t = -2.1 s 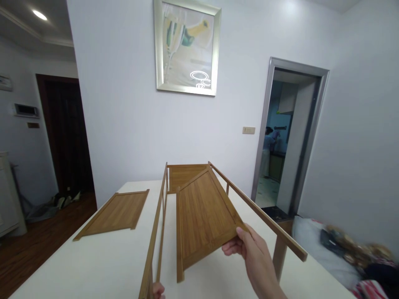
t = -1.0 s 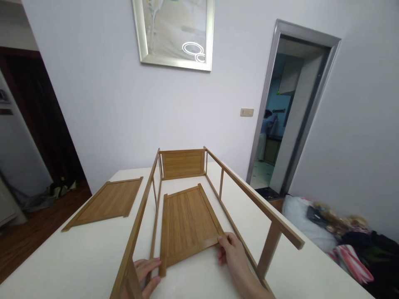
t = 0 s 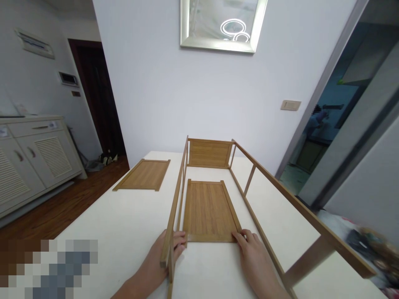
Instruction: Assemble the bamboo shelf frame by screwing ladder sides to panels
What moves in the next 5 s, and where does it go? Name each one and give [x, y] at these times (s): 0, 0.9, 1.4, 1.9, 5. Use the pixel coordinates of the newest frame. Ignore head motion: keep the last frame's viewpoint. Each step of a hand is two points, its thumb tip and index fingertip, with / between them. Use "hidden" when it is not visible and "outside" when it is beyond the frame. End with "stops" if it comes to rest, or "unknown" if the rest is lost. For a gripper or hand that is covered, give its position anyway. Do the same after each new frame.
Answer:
loose bamboo shelf panel: [209, 209] [211, 213] [213, 215] [216, 217] [235, 198]
right hand: [248, 247]/[234, 234] [255, 255]/[238, 239] [257, 252]/[244, 243] [240, 250]/[229, 240] [273, 233]/[265, 225]

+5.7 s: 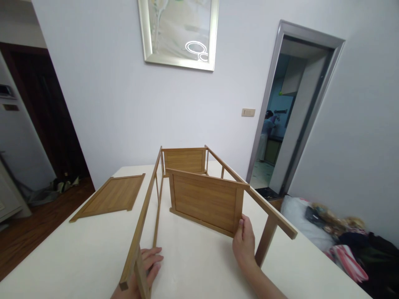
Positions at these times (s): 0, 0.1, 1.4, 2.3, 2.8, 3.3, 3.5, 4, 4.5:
loose bamboo shelf panel: [206, 202] [204, 204] [195, 212] [189, 204] stops
bamboo shelf frame with ladder sides and end panel: [185, 160] [185, 161] [184, 164] [184, 164] [184, 164] [186, 163] [186, 163] [192, 164] [193, 163]
left hand: [158, 262]/[160, 258] [156, 264]/[162, 259] [163, 220]/[162, 216] [161, 217]/[159, 211] stops
right hand: [241, 218]/[236, 216] [241, 218]/[236, 217] [237, 218]/[233, 215] [221, 231]/[224, 213] [284, 257]/[287, 264] [227, 201]/[224, 192] [221, 204]/[218, 196] [228, 204]/[231, 203] [228, 210]/[220, 205]

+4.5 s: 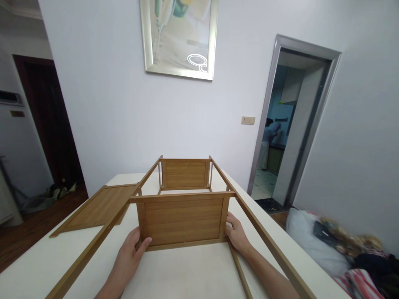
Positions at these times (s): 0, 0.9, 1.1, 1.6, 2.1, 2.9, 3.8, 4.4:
bamboo shelf frame with ladder sides and end panel: [185, 174] [179, 175] [179, 175] [179, 175] [179, 175] [179, 177] [181, 181] [175, 184]
left hand: [148, 237]/[148, 228] [149, 228]/[151, 225] [150, 225]/[155, 224] [152, 232]/[151, 239] [152, 231]/[152, 235] [153, 234]/[148, 237] [152, 233]/[134, 221] [153, 233]/[146, 229]
right hand: [224, 228]/[216, 221] [219, 222]/[212, 221] [218, 220]/[213, 222] [219, 219]/[225, 227] [218, 218]/[223, 226] [217, 224]/[221, 213] [218, 227]/[219, 219] [217, 226]/[218, 219]

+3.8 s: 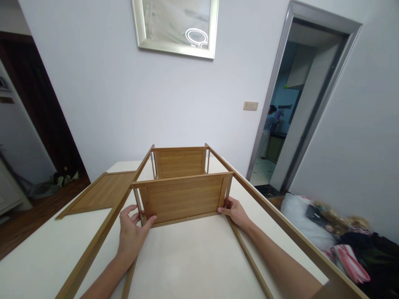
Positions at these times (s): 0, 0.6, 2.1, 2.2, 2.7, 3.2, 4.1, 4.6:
left hand: [154, 215]/[136, 205] [155, 215]/[148, 211] [155, 215]/[149, 212] [155, 215]/[149, 211] [152, 224]/[150, 212] [153, 225]/[148, 215] [154, 219]/[151, 211] [155, 218]/[152, 210]

